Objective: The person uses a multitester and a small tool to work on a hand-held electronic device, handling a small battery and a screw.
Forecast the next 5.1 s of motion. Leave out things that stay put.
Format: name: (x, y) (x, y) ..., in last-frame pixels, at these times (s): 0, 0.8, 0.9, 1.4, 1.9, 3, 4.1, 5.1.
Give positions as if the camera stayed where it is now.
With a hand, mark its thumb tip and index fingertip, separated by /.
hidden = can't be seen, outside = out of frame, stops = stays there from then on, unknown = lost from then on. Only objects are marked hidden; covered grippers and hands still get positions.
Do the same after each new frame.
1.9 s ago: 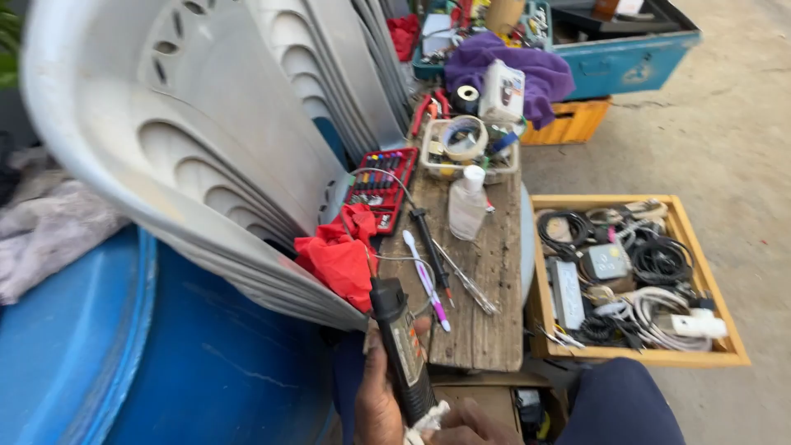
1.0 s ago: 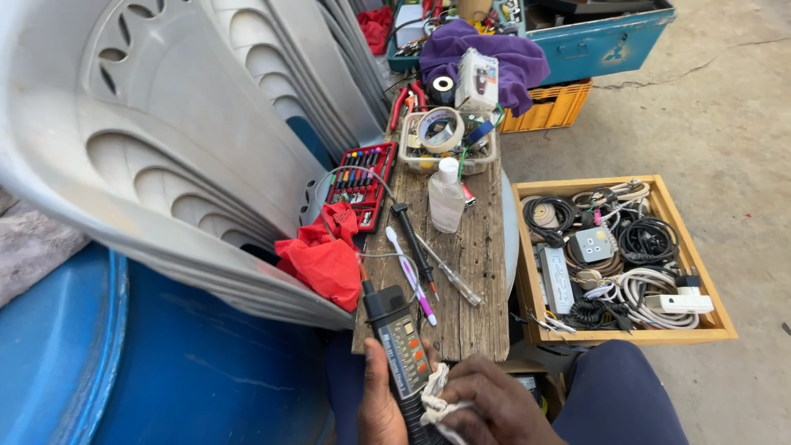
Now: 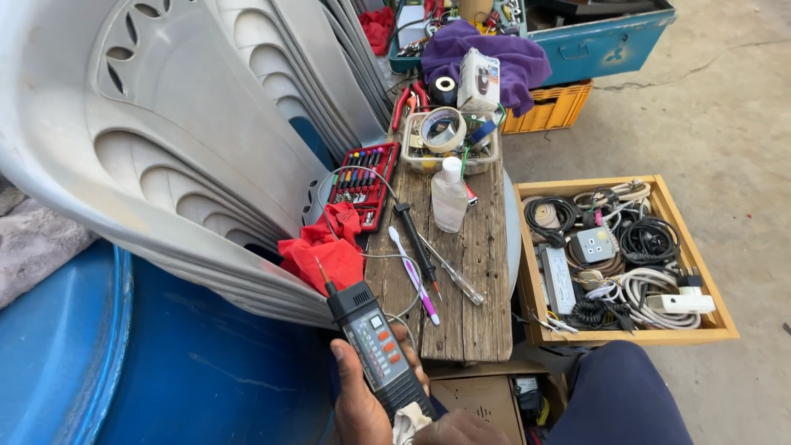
black handheld multitester: (379, 352) (343, 359) (359, 351) (394, 367) (376, 370) (378, 374) (397, 390) (397, 385)
dirty white rag: (410, 425) (427, 409) (425, 412) (408, 344) (441, 432) outside (461, 413) outside
left hand: (330, 343)/(402, 324) (287, 364)/(355, 320) (310, 343)/(374, 321) (370, 344)/(398, 341) (335, 336)/(390, 329) (372, 340)/(374, 337) (385, 337)/(408, 344) (394, 344)/(404, 332)
right hand: (420, 438)/outside (425, 431)/(421, 399) (444, 410)/(427, 402) (394, 341)/(415, 333) (478, 440)/(469, 438) outside/(411, 396) (419, 424)/(423, 370) outside

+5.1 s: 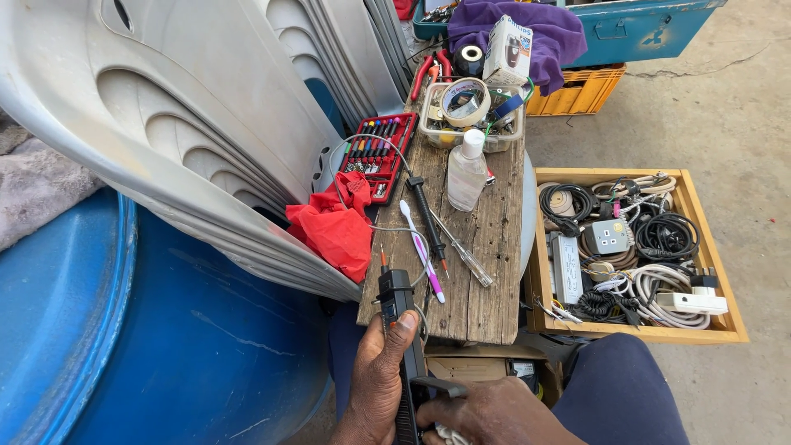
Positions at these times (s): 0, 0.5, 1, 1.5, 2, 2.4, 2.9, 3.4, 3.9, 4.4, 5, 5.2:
dirty white rag: (451, 435) (472, 407) (473, 410) (468, 412) (468, 420) (469, 428) (476, 407) (493, 414) (451, 413) (443, 389) (454, 411) (441, 395)
left hand: (408, 314)/(417, 304) (400, 312)/(422, 313) (393, 305)/(420, 314) (385, 303)/(421, 316) (383, 302)/(410, 333) (386, 306)/(413, 334) (421, 330)/(425, 308) (406, 323)/(411, 306) (408, 327)/(412, 313) (403, 326)/(412, 313) (412, 335)/(422, 328) (399, 327)/(406, 321)
right hand: outside/(424, 429) (442, 389)/(442, 394) (450, 356)/(443, 361) (449, 366)/(438, 369) outside (442, 441)/(413, 385) (449, 412)/(424, 354) (480, 408)/(450, 397) (449, 407)/(425, 388) (429, 442)/(425, 405) outside/(421, 409) outside/(412, 386)

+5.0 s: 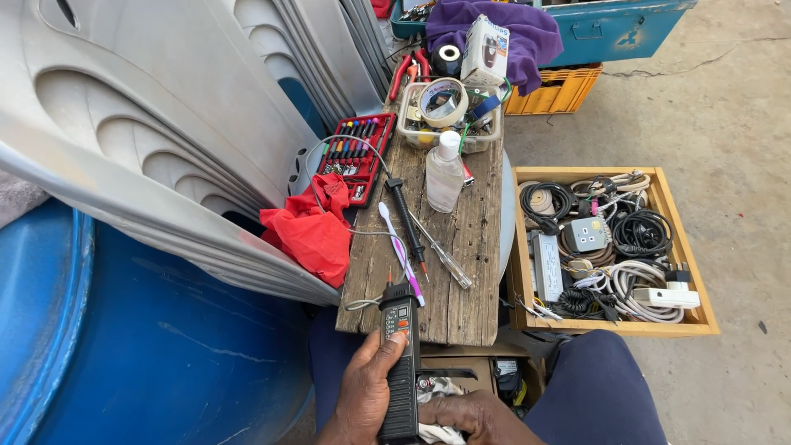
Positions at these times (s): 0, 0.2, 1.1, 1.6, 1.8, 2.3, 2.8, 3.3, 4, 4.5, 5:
black handheld multitester: (399, 362) (389, 351) (352, 338) (356, 335) (355, 335) (364, 327) (369, 316) (365, 315) (368, 308) (372, 304) (374, 302)
dirty white rag: (439, 408) (427, 392) (441, 235) (445, 242) stops
red 9V battery: (467, 174) (467, 174) (467, 174) (482, 180) (487, 181) (451, 327) (453, 324) (440, 342) stops
left hand: (396, 333)/(406, 325) (383, 325)/(390, 319) (344, 321)/(350, 301) (353, 323)/(353, 298) (356, 325)/(348, 297) (373, 329)/(329, 297) (394, 343)/(388, 337) (405, 354)/(397, 342) (402, 352)/(399, 343) (405, 344)/(403, 345) (406, 341)/(404, 342)
right hand: (433, 444)/(406, 407) (410, 443)/(396, 384) (438, 249)/(436, 227) (446, 190)/(456, 169) (488, 191)/(485, 184) (453, 323)/(447, 316) (455, 326)/(442, 309) (446, 332)/(436, 325) (439, 354)/(436, 329) (432, 360)/(436, 342) (430, 357)/(434, 339)

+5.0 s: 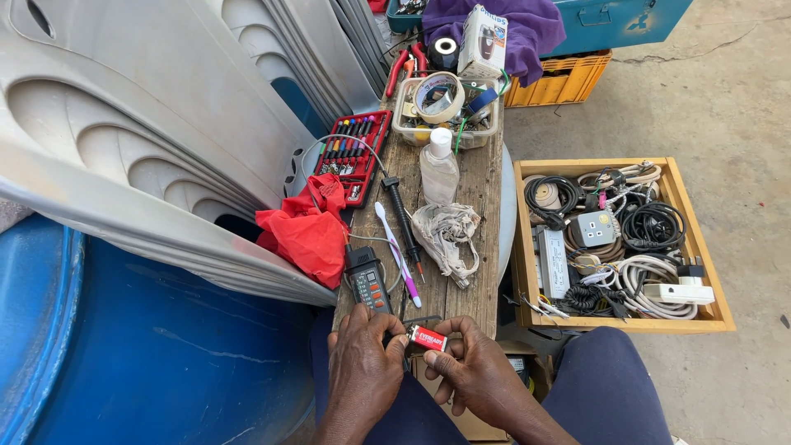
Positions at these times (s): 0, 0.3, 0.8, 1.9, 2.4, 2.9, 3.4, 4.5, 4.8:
left hand: (404, 337)/(402, 338) (405, 338)/(403, 339) (401, 341)/(406, 325) (396, 329)/(403, 310) (396, 329)/(398, 319) (410, 337)/(404, 318) (405, 332)/(403, 319) (408, 330)/(404, 333) (409, 334)/(401, 329)

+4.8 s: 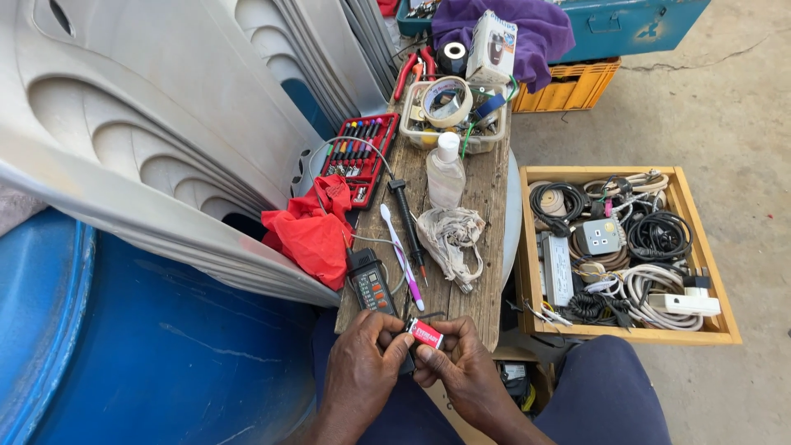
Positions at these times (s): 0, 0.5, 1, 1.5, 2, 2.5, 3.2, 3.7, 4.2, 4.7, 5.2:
black handheld multitester: (376, 300) (374, 298) (385, 312) (382, 309) (379, 305) (385, 311) (388, 320) (368, 304) (341, 299) stops
red 9V battery: (426, 335) (425, 330) (433, 317) (434, 329) (439, 328) (438, 327) (440, 327) (422, 317) (404, 326) stops
black test probe: (409, 222) (409, 222) (409, 222) (409, 222) (409, 222) (409, 222) (409, 222) (409, 222) (409, 222) (405, 217) (387, 212)
left hand: (409, 336)/(401, 331) (410, 330)/(408, 305) (370, 304)/(353, 295) (400, 297)/(352, 283) (400, 285)/(381, 265) (353, 261)/(365, 252) (364, 268)/(344, 232) (364, 267)/(353, 241) (338, 270)/(330, 245) (330, 273)/(324, 249) (327, 278)/(317, 245)
right hand: (424, 347)/(430, 331) (422, 344)/(429, 329) (438, 330)/(439, 313) (440, 339)/(443, 315) (444, 337)/(451, 318) (442, 337)/(450, 313) (445, 338)/(459, 319) (429, 328)/(440, 320) (410, 258)/(396, 246) (415, 243)/(388, 232) (389, 223)/(371, 203)

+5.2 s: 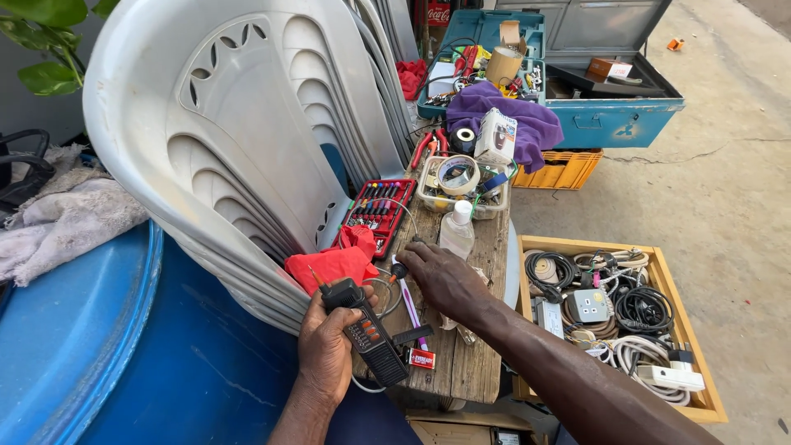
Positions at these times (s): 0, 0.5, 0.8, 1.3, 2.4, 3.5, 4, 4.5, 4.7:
black handheld multitester: (366, 331) (371, 328) (374, 332) (376, 330) (378, 335) stops
black test probe: (404, 263) (372, 260) (390, 274) (381, 265) stops
left hand: (358, 312)/(350, 284) (367, 306)/(358, 281) (374, 307)/(364, 278) (375, 306)/(366, 275) (387, 325)/(345, 267) (386, 322)/(347, 267) (396, 325)/(340, 266) stops
right hand: (410, 271)/(395, 253) (392, 277)/(376, 242) (413, 284)/(394, 257) (398, 275)/(382, 252) stops

